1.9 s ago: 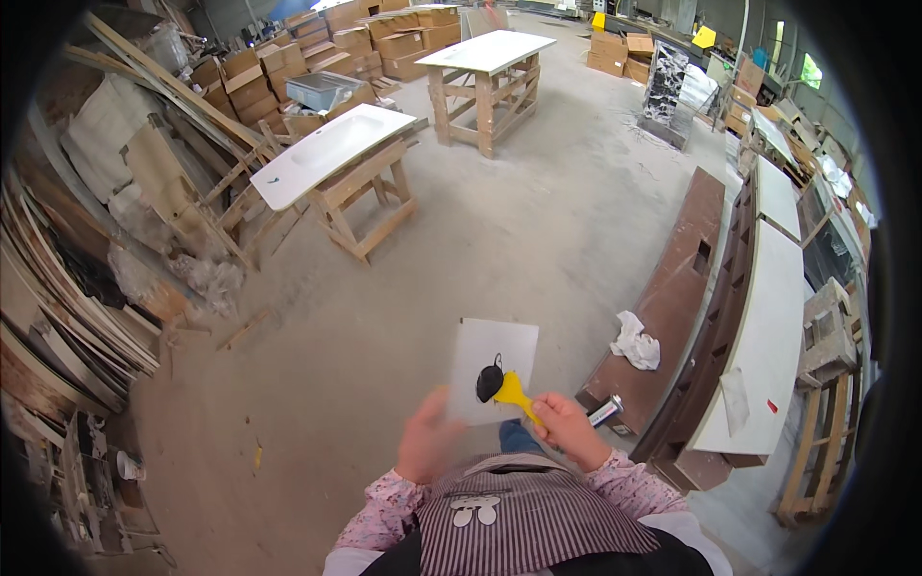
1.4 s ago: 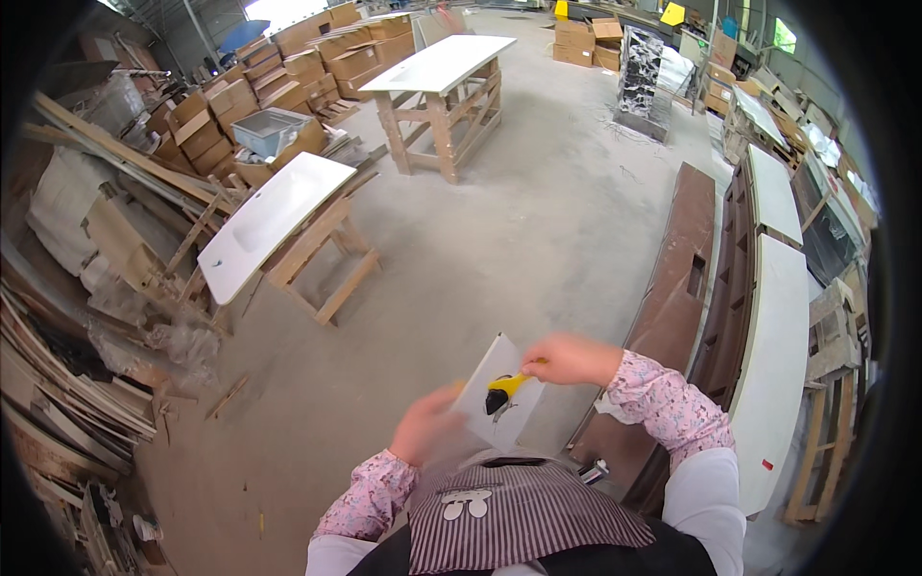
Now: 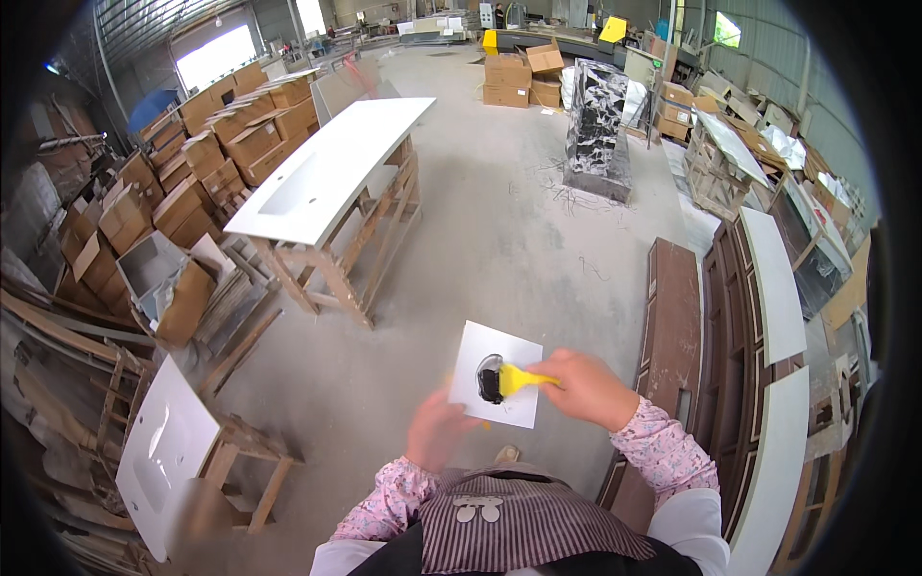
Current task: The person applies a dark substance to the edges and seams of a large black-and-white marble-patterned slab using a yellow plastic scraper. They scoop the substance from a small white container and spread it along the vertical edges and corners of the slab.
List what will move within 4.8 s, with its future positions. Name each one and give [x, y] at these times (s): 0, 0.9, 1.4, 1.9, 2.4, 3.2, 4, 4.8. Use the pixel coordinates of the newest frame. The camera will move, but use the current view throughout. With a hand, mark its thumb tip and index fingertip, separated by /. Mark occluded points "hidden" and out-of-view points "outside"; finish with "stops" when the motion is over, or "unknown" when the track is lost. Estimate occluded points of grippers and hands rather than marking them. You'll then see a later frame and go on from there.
white square mixing board: [496, 374] [560, 206] [573, 166] [586, 130] [591, 109] stops
wide yellow plastic scraper: [527, 379] [568, 193] [580, 150] [597, 124] [603, 120] [595, 94] stops
left hand: [454, 407]/[465, 382] [528, 216]/[536, 212] [550, 168]/[557, 170] [573, 133]/[575, 134] [582, 114]/[583, 112] [578, 105]/[580, 106] stops
right hand: [538, 390]/[525, 370] [579, 195]/[570, 189] [592, 154]/[583, 149] [607, 125]/[603, 127] [606, 118]/[603, 123] [599, 93]/[597, 94] [608, 97]/[602, 96] [605, 99]/[599, 97]

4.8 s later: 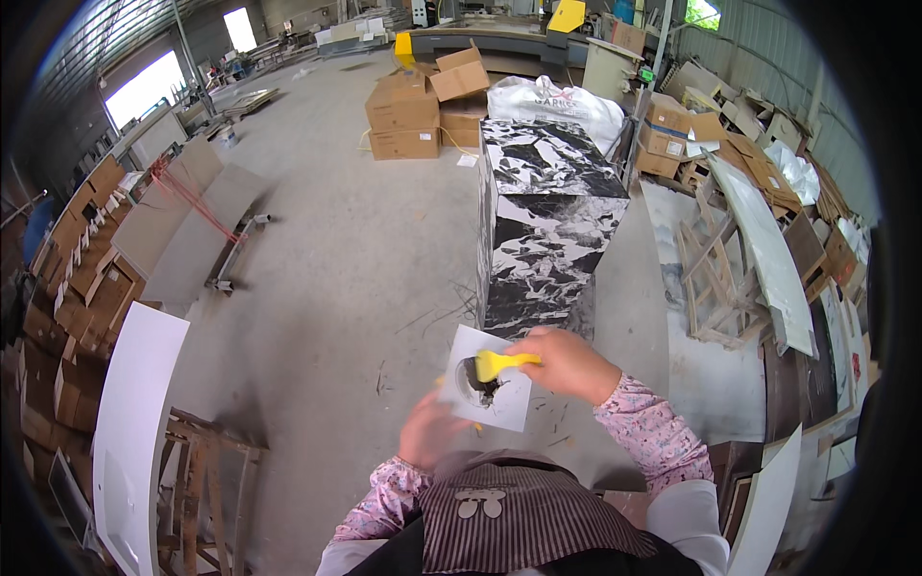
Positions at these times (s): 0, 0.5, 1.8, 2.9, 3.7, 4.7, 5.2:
white square mixing board: [487, 377] [492, 379] [494, 406] [468, 379] hidden [663, 423] [645, 409]
wide yellow plastic scraper: [504, 361] [515, 358] [512, 384] [506, 417] hidden [654, 443] [643, 441]
left hand: [442, 406]/[456, 384] [451, 414]/[462, 389] [456, 435]/[466, 412] [421, 412]/[433, 392] [583, 377]/[605, 372] [629, 398]/[639, 400] [596, 404]/[617, 384]
right hand: [526, 373]/[510, 358] [533, 371]/[519, 352] [526, 376]/[525, 377] [552, 454]/[545, 444] unknown

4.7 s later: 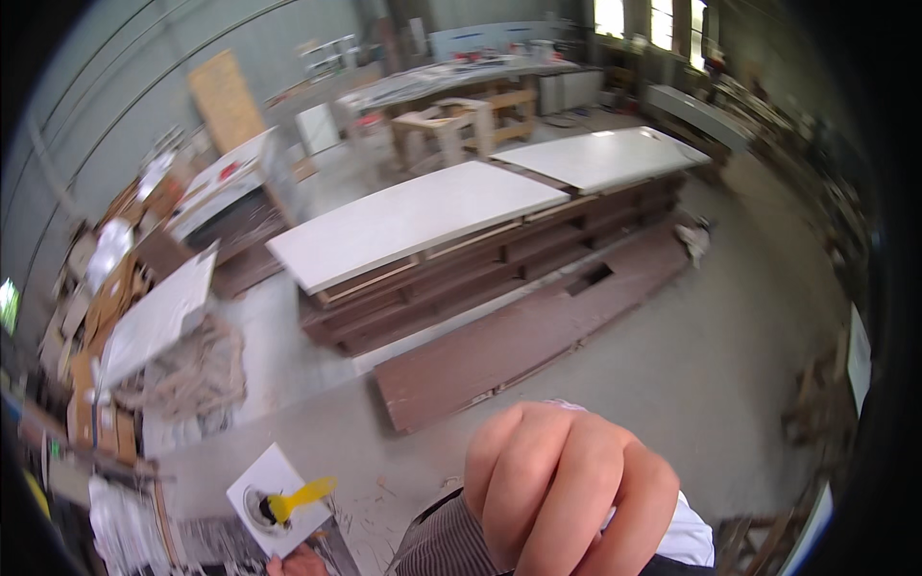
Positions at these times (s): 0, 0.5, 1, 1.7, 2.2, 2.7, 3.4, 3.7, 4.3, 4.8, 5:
white square mixing board: [278, 501] [268, 547] outside outside outside outside outside outside outside outside outside
wide yellow plastic scraper: [300, 498] [293, 535] [281, 563] outside outside [318, 572] outside outside [285, 570] outside outside
left hand: [274, 553]/[272, 538] outside outside outside outside outside outside outside outside outside outside
right hand: outside outside [311, 559]/[277, 546] outside outside [315, 557]/[321, 565] outside/[296, 571] outside [299, 551]/[283, 564] [252, 561]/[245, 574] [229, 565]/outside

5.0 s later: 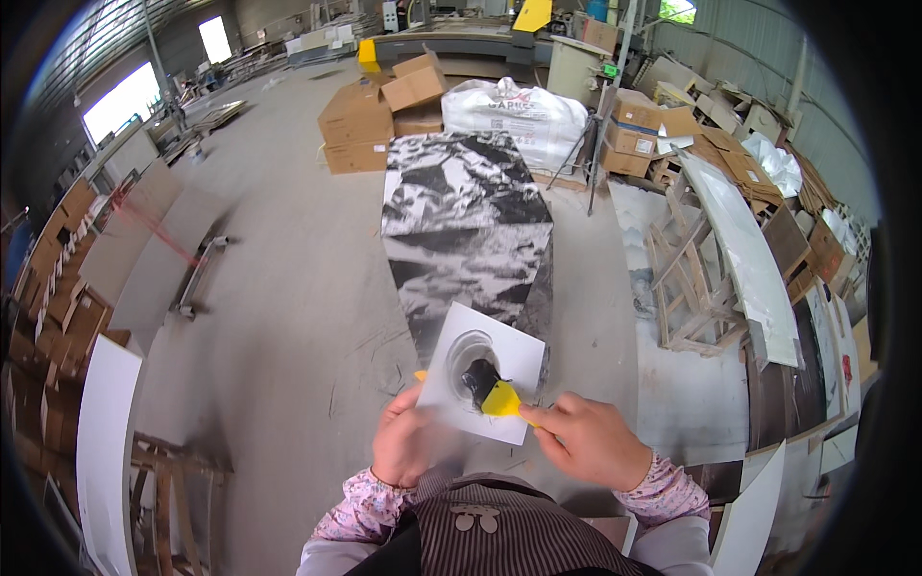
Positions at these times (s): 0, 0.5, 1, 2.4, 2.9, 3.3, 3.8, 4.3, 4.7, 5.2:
white square mixing board: [481, 372] [436, 185] [435, 177] [432, 180] [429, 182] [430, 184] [444, 180] [448, 169] [379, 168] [294, 238]
wide yellow plastic scraper: [513, 406] [591, 215] [530, 161] [541, 207] [545, 207] [558, 251] [541, 215] [463, 180] [496, 187] [409, 247]
narrow yellow blade scraper: [421, 376] hidden hidden hidden hidden hidden hidden [400, 175] [326, 190] hidden
left hand: [424, 411]/[442, 379] [384, 215]/[397, 197] [394, 196]/[399, 180] [390, 196]/[393, 181] [384, 197]/[388, 182] [385, 197]/[389, 182] [396, 197]/[404, 182] [409, 190]/[416, 176] [341, 206]/[342, 190] [257, 288]/[252, 265]
right hand: [546, 434]/[529, 413] [608, 226]/[591, 215] [538, 173]/[532, 167] [554, 221]/[545, 208] [558, 226]/[551, 212] [570, 268]/[562, 248] [558, 235]/[549, 207] [482, 200]/[472, 183] [516, 201]/[499, 182] [440, 253]/[439, 250]

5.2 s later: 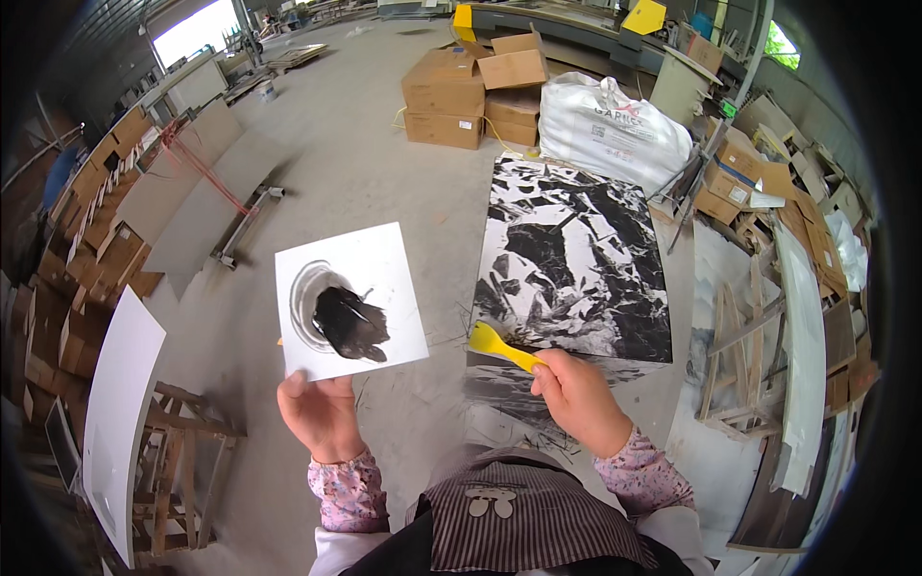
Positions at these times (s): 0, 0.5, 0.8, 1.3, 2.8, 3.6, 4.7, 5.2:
white square mixing board: [350, 304] [359, 319] [379, 331] [456, 358] [449, 434] [380, 406] [388, 401] [411, 407]
wide yellow plastic scraper: [501, 348] [565, 363] [616, 381] [627, 368] [502, 476] [432, 443] [433, 448] [457, 453]
narrow yellow blade scraper: hidden hidden hidden hidden hidden [515, 346] [564, 351] [633, 360]
left hand: [295, 377]/[291, 330] [299, 386]/[298, 336] [315, 403]/[311, 350] [382, 427]/[384, 367] [386, 485]/[405, 437] [328, 457]/[341, 413] [330, 449]/[344, 402] [353, 463]/[364, 410]
right hand: [538, 372]/[536, 361] [593, 383]/[591, 380] [640, 399]/[637, 398] [650, 387]/[647, 386] [501, 431]/[485, 419] [535, 353]/[537, 347] [582, 361]/[585, 358] [649, 368]/[651, 365]

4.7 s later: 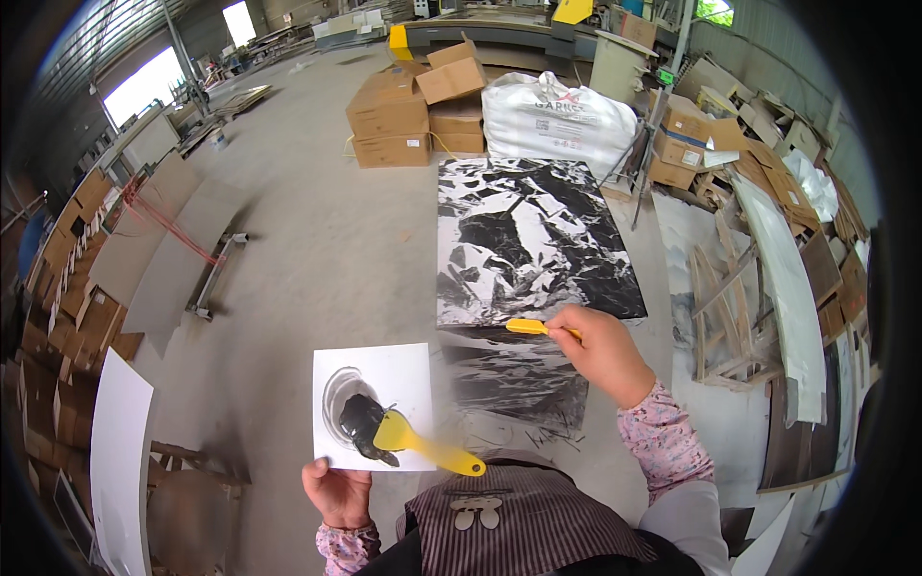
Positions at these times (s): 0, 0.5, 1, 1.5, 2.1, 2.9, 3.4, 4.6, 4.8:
white square mixing board: [373, 408] [396, 408] [418, 418] [412, 432] [391, 460] [419, 485] [434, 497] [430, 496] [430, 485]
wide yellow plastic scraper: [426, 446] [452, 448] [476, 453] [472, 465] [447, 487] [474, 491] [489, 494] [486, 499] [485, 491]
narrow yellow blade scraper: [536, 327] [608, 323] [647, 320] [668, 294] [637, 291] [606, 242] [584, 186] [628, 310] [618, 348]
left hand: [324, 463]/[331, 415] [348, 472]/[351, 420] [375, 494]/[372, 437] [383, 518]/[373, 464] [375, 541]/[360, 493] [437, 569]/[418, 539] [467, 575]/[459, 569] [449, 575]/[422, 540] [434, 569]/[429, 548]
right hand: [555, 332]/[558, 329] [626, 328]/[627, 324] [663, 323]/[662, 320] [683, 299]/[676, 297] [643, 294]/[640, 281] [610, 239]/[607, 227] [588, 185]/[586, 177] [634, 310]/[631, 309] [622, 354]/[619, 348]

